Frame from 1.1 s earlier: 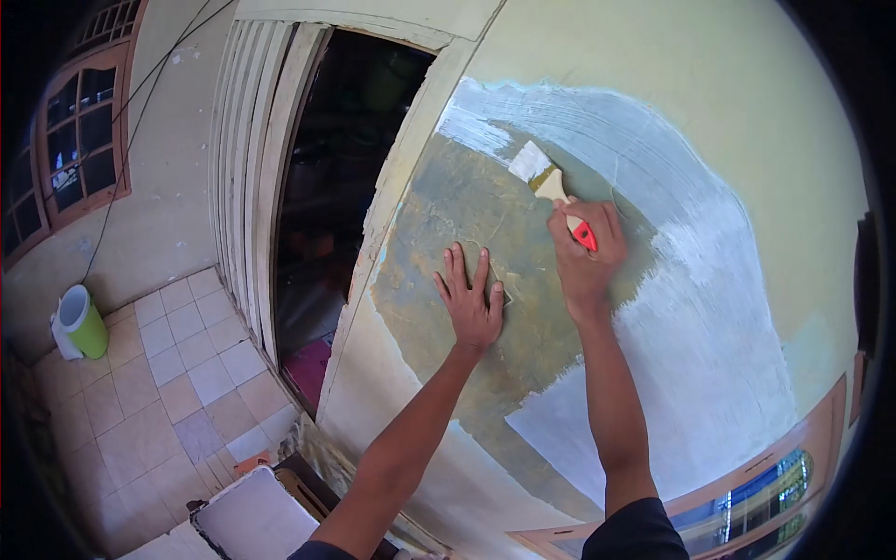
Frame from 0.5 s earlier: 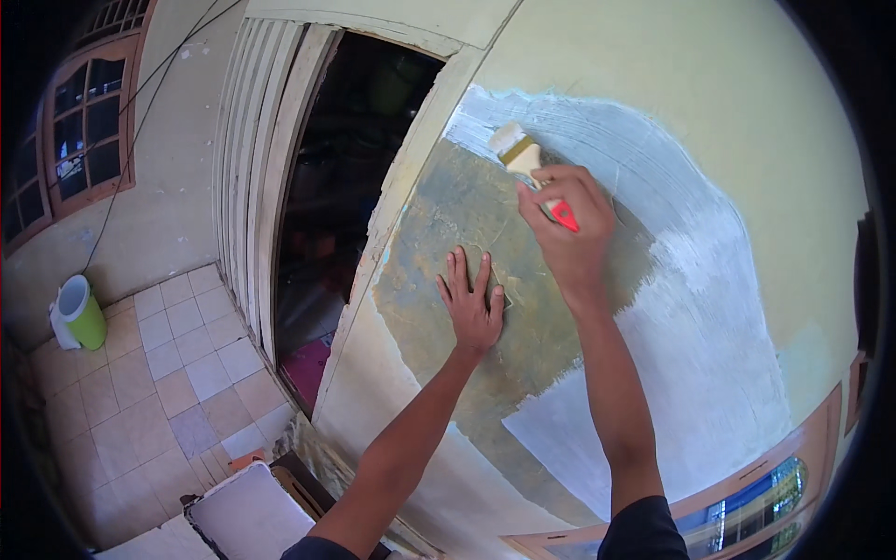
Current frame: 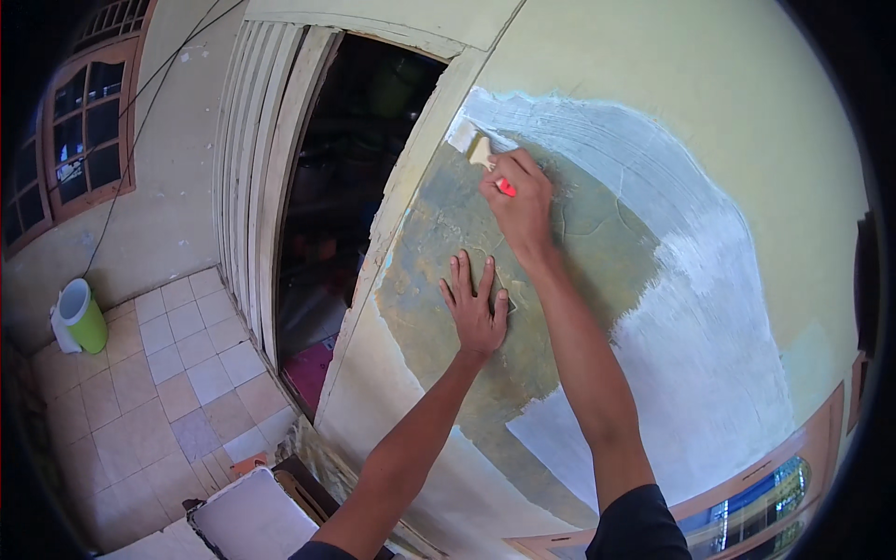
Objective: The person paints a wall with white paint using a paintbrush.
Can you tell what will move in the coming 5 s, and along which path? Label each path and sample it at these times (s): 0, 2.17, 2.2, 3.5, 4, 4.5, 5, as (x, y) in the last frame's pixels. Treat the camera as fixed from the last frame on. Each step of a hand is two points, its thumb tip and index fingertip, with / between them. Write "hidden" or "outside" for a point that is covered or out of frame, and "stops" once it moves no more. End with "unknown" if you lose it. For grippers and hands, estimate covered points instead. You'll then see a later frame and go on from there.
paintbrush with red-tipped wooden handle: (482, 154) (560, 184) (566, 189) (573, 183) (627, 209) (576, 195) (674, 280)
left hand: (500, 290)/(487, 258) (501, 290)/(488, 258) (502, 291)/(489, 258) (511, 287)/(507, 251) (518, 268)/(529, 228) stops
right hand: (488, 182)/(493, 174) (569, 195)/(580, 204) (580, 201)/(590, 211) (585, 211)/(585, 197) (636, 239)/(640, 226) (595, 231)/(603, 231) (681, 320)/(686, 316)

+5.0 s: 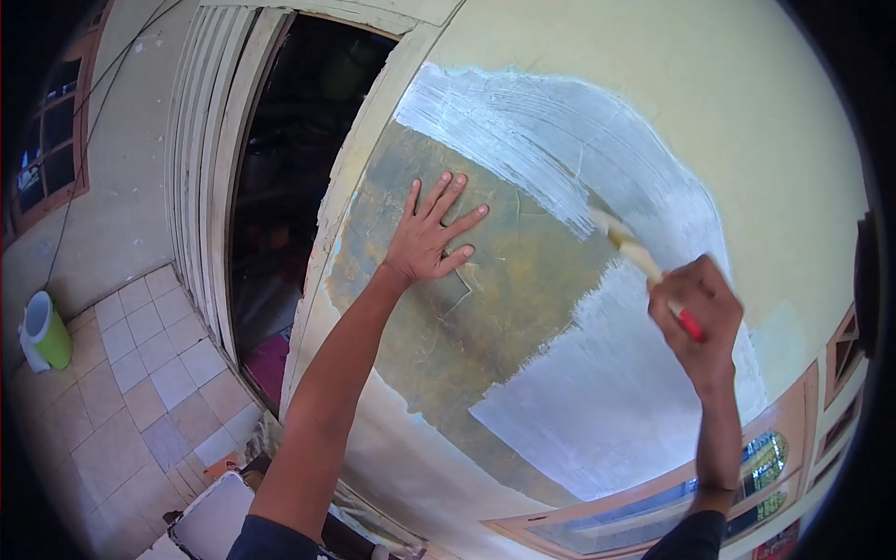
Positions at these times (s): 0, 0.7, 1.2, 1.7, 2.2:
paintbrush with red-tipped wooden handle: (640, 260) (516, 177) (612, 275) (612, 223) (545, 157)
right hand: (649, 302)/(654, 298) (526, 191)/(540, 200) (622, 290)/(631, 307) (598, 258)/(615, 260) (546, 184)/(553, 176)

